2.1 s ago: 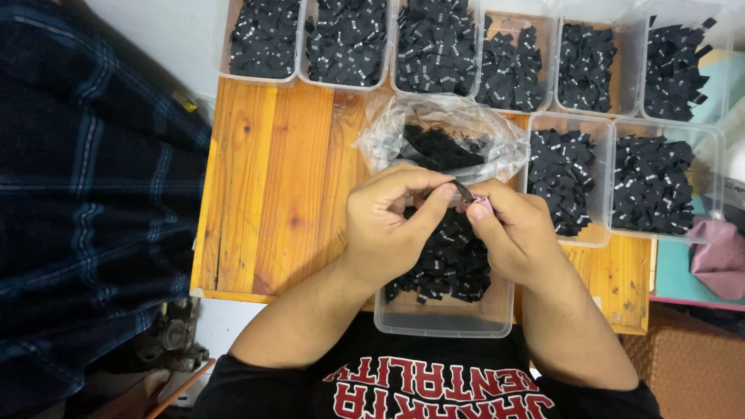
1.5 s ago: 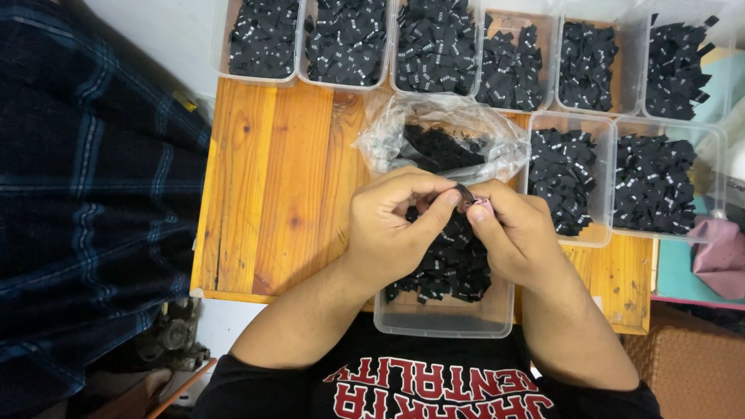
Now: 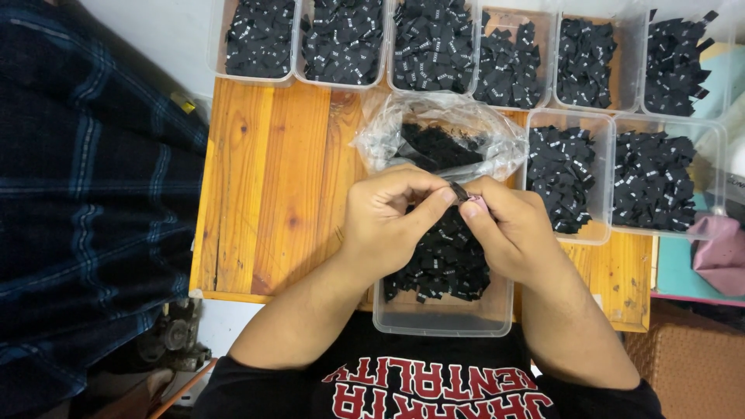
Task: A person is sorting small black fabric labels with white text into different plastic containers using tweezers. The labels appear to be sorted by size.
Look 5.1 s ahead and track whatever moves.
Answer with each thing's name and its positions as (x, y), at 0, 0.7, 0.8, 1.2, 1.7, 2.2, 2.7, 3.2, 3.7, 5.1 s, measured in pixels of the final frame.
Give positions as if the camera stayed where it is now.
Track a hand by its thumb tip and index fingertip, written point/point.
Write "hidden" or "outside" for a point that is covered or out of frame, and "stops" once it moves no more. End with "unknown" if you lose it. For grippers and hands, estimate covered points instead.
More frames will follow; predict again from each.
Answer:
pink thread snips: (474, 200) (481, 194) (479, 195) (474, 203) (474, 204) (474, 203) (474, 203) (476, 202) (474, 203) (507, 198)
left hand: (452, 189)/(455, 193) (447, 185)/(451, 181) (448, 186)/(451, 181) (453, 188)/(455, 182) (453, 191)/(456, 184) (451, 190)/(454, 186) (452, 190)/(454, 186) (452, 190)/(454, 187) (453, 191)/(456, 190) (460, 195)/(465, 178)
right hand: (470, 197)/(461, 213) (479, 189)/(468, 213) (477, 191)/(464, 211) (470, 202)/(460, 211) (470, 204)/(459, 213) (469, 202)/(460, 211) (471, 200)/(462, 210) (471, 200)/(462, 211) (470, 201)/(461, 212) (475, 195)/(477, 184)

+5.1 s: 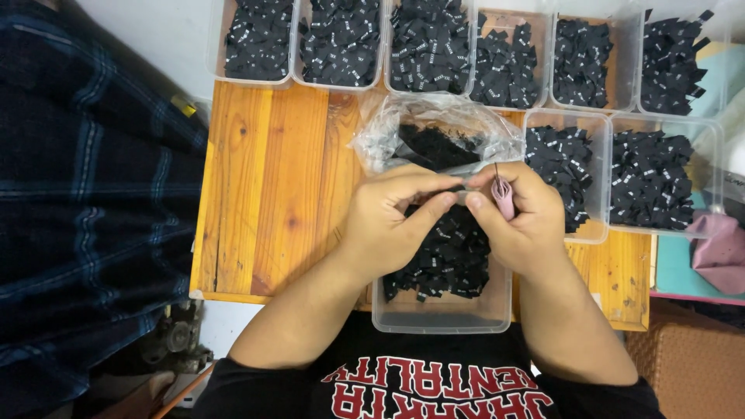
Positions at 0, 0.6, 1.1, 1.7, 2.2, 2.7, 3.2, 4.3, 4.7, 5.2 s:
pink thread snips: (503, 194) (507, 190) (494, 203) (495, 199) (496, 196) (502, 187) (508, 186) (697, 76) (556, 165) (504, 191)
left hand: (455, 191)/(460, 174) (463, 197)/(464, 162) (455, 196)/(454, 154) (457, 202)/(450, 152) (457, 201)/(450, 157) (462, 200)/(460, 161) (463, 195)/(463, 167) (479, 227)/(499, 203) (462, 218)/(471, 194) (458, 230)/(460, 193)
right hand: (471, 192)/(473, 181) (473, 189)/(476, 188) (464, 204)/(467, 202) (461, 203)/(465, 201) (464, 199)/(466, 202) (472, 187)/(473, 190) (476, 182)/(476, 185) (680, 82)/(676, 96) (541, 158)/(522, 170) (467, 201)/(462, 197)

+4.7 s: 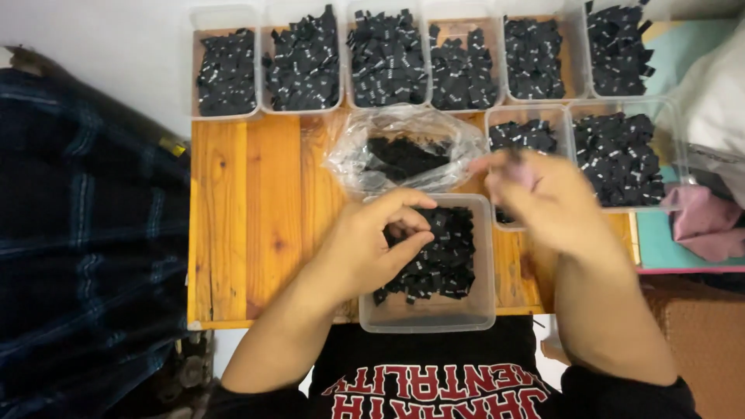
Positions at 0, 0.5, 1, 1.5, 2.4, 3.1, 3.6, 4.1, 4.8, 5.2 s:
pink thread snips: (518, 171) (472, 202) (466, 165) (433, 174) (440, 197) (441, 198) (444, 197) (442, 200) (439, 204) (437, 206)
small black fabric label: hidden (429, 216) (416, 175) (394, 169) (398, 183) (399, 184) (400, 186) (401, 191) stops
left hand: (433, 235)/(438, 210) (431, 247)/(427, 212) (412, 182)/(411, 175) (388, 175)/(395, 166) (395, 184)/(399, 176) (396, 186)/(398, 179) (396, 186)/(399, 182) (397, 191)/(399, 187) (398, 195)/(400, 192) (398, 198)/(402, 195)
right hand: (503, 166)/(488, 180) (440, 215)/(434, 213) (427, 173)/(425, 169) (433, 176)/(417, 163) (425, 195)/(426, 179) (428, 196)/(427, 181) (431, 194)/(429, 179) (428, 201)/(428, 186) (423, 205)/(423, 188) (423, 207)/(423, 190)

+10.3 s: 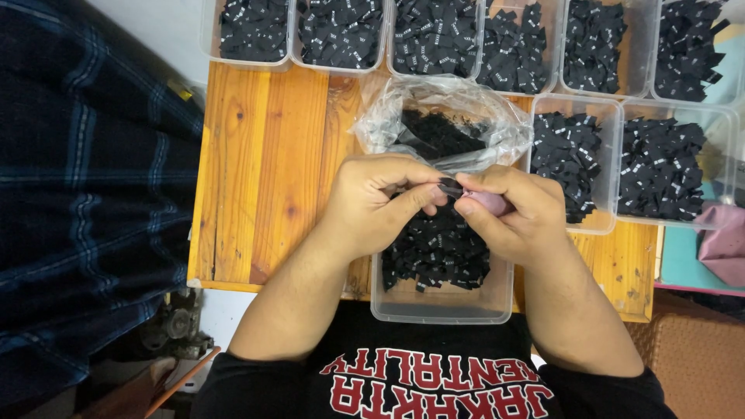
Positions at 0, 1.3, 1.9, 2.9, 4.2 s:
pink thread snips: (475, 198) (474, 198) (474, 199) (491, 179) (489, 178)
small black fabric label: (446, 183) (444, 185) (445, 187) (431, 158) (429, 156)
left hand: (443, 186)/(449, 185) (443, 190)/(448, 191) (444, 190)/(447, 195) (432, 167)/(436, 144) (412, 155)/(440, 135)
right hand: (458, 195)/(464, 186) (455, 197)/(461, 184) (455, 198)/(461, 185) (478, 176)/(481, 156) (480, 177)/(470, 152)

